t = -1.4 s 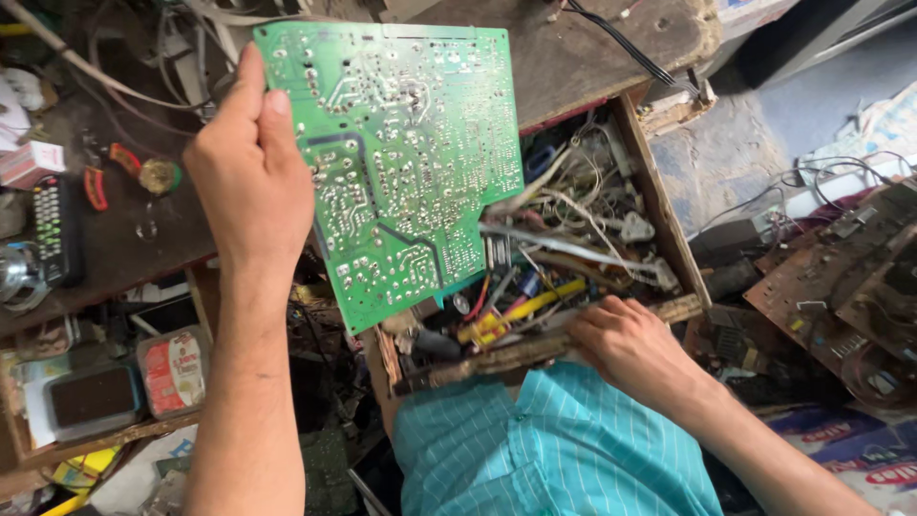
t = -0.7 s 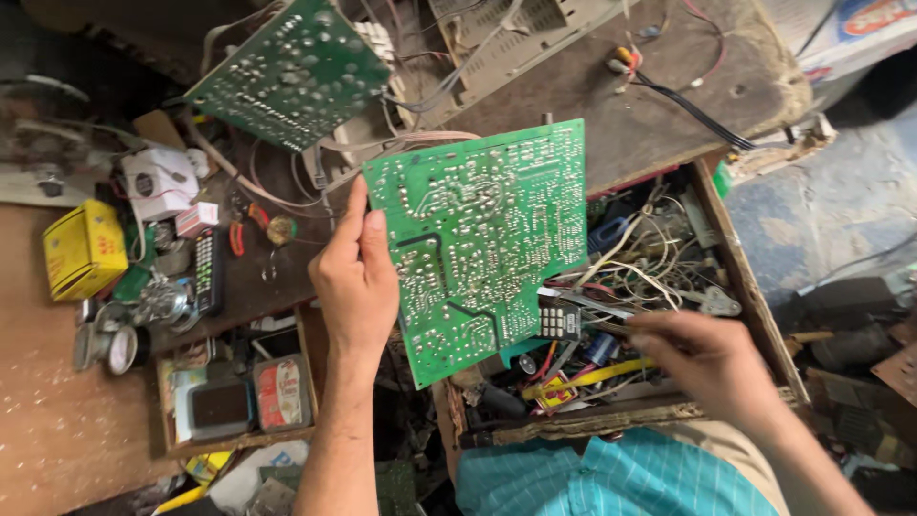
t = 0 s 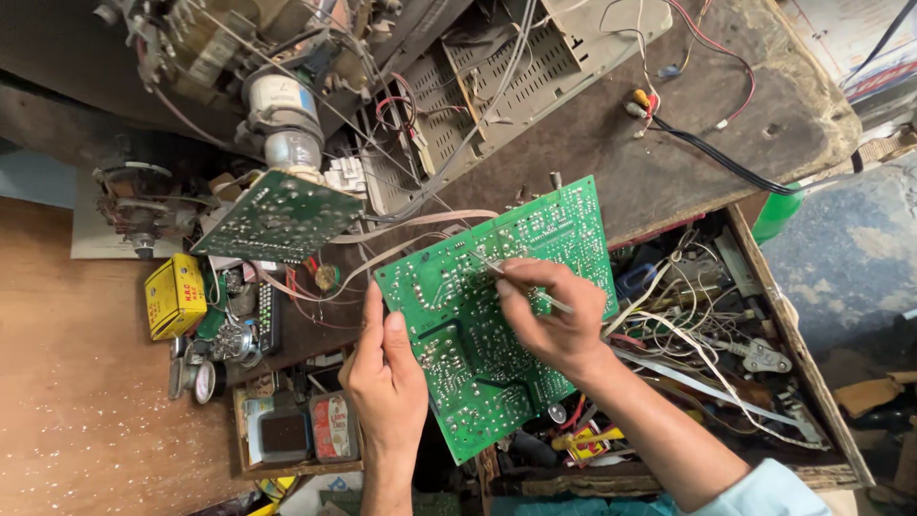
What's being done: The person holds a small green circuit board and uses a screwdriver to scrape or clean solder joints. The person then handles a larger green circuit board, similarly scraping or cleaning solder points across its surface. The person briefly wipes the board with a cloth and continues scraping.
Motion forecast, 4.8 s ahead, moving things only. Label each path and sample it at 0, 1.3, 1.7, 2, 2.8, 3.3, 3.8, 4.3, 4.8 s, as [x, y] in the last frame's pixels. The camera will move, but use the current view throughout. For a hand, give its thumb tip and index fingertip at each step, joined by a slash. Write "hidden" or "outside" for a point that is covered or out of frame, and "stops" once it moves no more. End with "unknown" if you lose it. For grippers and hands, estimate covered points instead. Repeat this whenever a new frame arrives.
thin metal screwdriver: [527, 285] [535, 265] [531, 297] [515, 302] [510, 300] [508, 300] [517, 281] [526, 262] [520, 264]
right hand: [505, 281]/[512, 268] [525, 280]/[522, 242] [506, 283]/[508, 274] [494, 287]/[498, 279] [489, 288]/[489, 280] [492, 288]/[491, 281] [508, 280]/[507, 267] [516, 265]/[515, 254] [511, 271]/[509, 260]

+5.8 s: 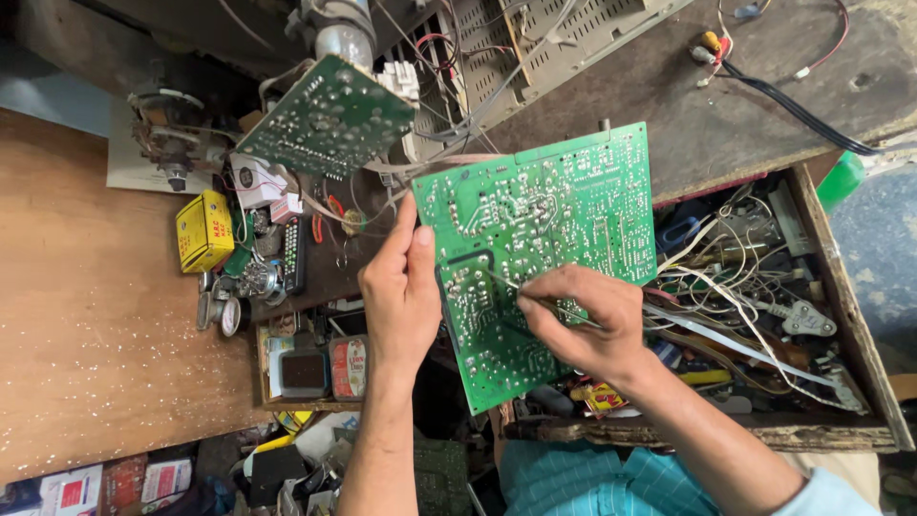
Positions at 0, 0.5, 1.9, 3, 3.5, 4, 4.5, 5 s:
large green circuit board: [533, 258] [529, 259] [518, 212] [531, 210] [533, 213] [533, 210] [534, 210] [525, 209]
thin metal screwdriver: [536, 297] [568, 261] [620, 302] [661, 259] [647, 263] [611, 264] [634, 268] [655, 267]
left hand: [424, 232]/[411, 194] [421, 239]/[405, 203] [416, 292]/[419, 263] [437, 299]/[476, 269] [440, 306]/[481, 276] [440, 305]/[482, 275] [440, 302]/[482, 274] [435, 305]/[473, 275]
right hand: [528, 292]/[532, 284] [552, 261]/[556, 253] [583, 343]/[607, 318] [671, 257]/[657, 248] [634, 267]/[629, 258] [594, 274]/[588, 261] [613, 272]/[607, 257] [646, 270]/[662, 256]

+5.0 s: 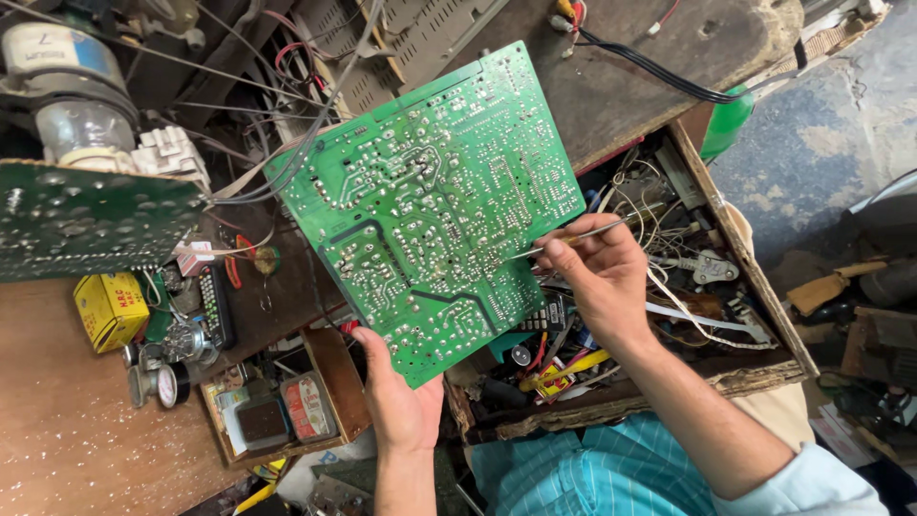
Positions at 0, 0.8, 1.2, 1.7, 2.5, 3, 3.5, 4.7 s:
large green circuit board: [427, 211] [425, 213] [425, 208] [425, 207] [426, 208] [427, 212] [430, 214] [403, 227]
thin metal screwdriver: [565, 241] [558, 248] [556, 244] [554, 245] [548, 238] [565, 229] [583, 219] [554, 211]
left hand: [354, 334]/[392, 289] [357, 342]/[393, 295] [356, 337]/[394, 291] [358, 338]/[396, 292] [360, 338]/[400, 294] [364, 335]/[401, 291] [357, 332]/[396, 288] [327, 339]/[367, 303]
right hand: [556, 245]/[569, 228] [542, 255]/[556, 243] [549, 247]/[562, 235] [545, 250]/[558, 239] [534, 248]/[546, 233] [500, 270]/[505, 256] [557, 224]/[563, 207] [548, 218]/[543, 202]

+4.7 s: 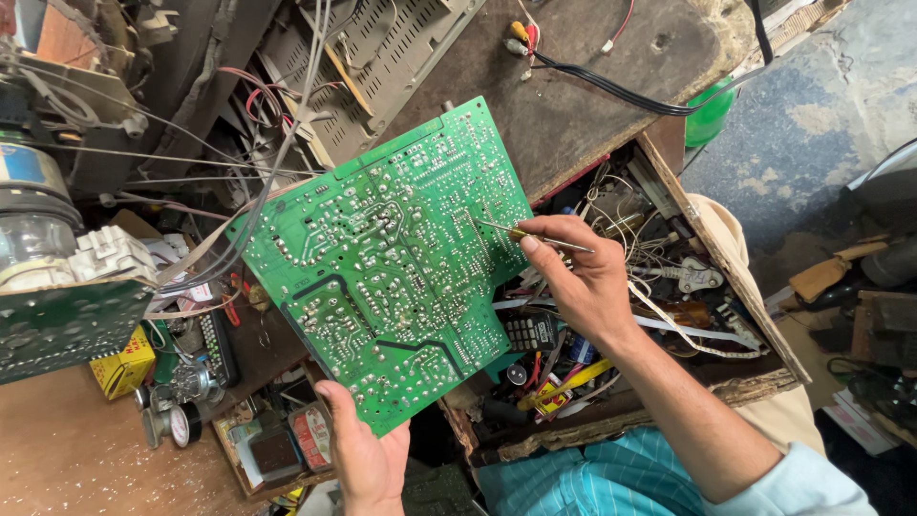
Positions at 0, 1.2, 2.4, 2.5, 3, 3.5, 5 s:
thin metal screwdriver: [533, 236] [573, 260] [564, 255] [563, 256] [558, 241] [555, 241] [546, 236]
left hand: [318, 386]/[358, 341] [310, 382]/[342, 345] [308, 378]/[341, 338] [308, 376]/[343, 338] [312, 374]/[347, 331] [313, 374]/[345, 332] [301, 377]/[338, 341]
right hand: [528, 245]/[521, 228] [569, 262]/[561, 252] [560, 254]/[552, 251] [560, 253]/[552, 249] [558, 244]/[548, 234] [556, 243]/[547, 235] [546, 234]/[535, 234]

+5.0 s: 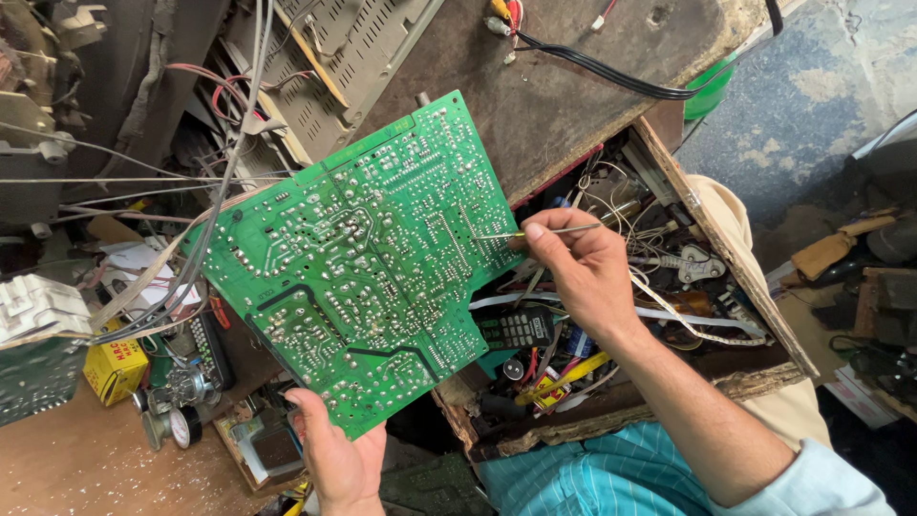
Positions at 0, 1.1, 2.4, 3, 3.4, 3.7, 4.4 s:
thin metal screwdriver: [537, 232] [535, 237] [534, 263] [532, 261] [540, 253] [519, 220] [513, 214]
left hand: [289, 391]/[327, 349] [288, 391]/[322, 346] [285, 404]/[324, 358] [287, 405]/[321, 362] [293, 401]/[322, 364] [292, 401]/[320, 369] [290, 400]/[319, 360]
right hand: [537, 231]/[526, 229] [534, 236]/[523, 233] [527, 266]/[524, 261] [523, 262]/[520, 257] [528, 252]/[525, 245] [516, 218]/[510, 218] [511, 211]/[505, 209]

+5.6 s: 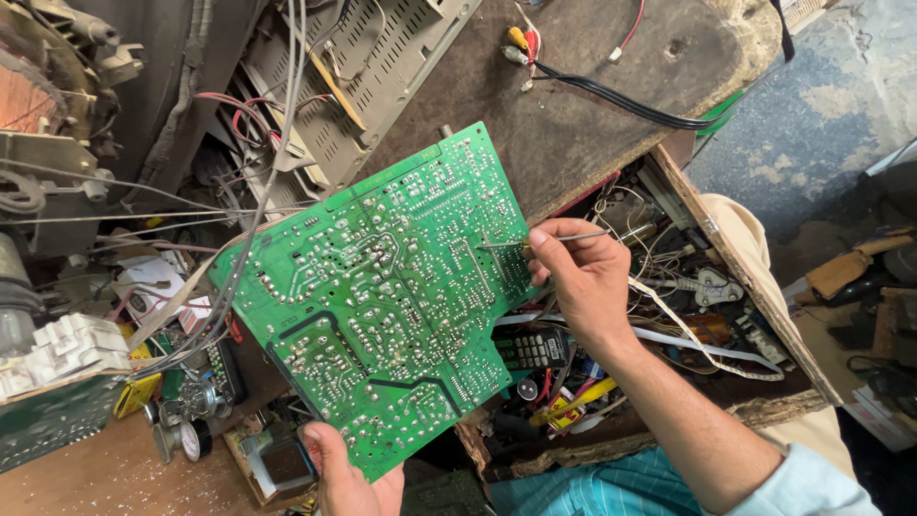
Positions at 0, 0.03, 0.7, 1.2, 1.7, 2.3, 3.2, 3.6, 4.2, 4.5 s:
right hand: [536, 237]/[530, 236] [537, 237]/[531, 236] [534, 244]/[530, 240] [531, 245]/[527, 242] [537, 245]/[532, 244] [532, 251]/[527, 250] [530, 253]/[525, 252] [538, 250]/[532, 249] [530, 255]/[524, 255] [525, 256]/[520, 255]

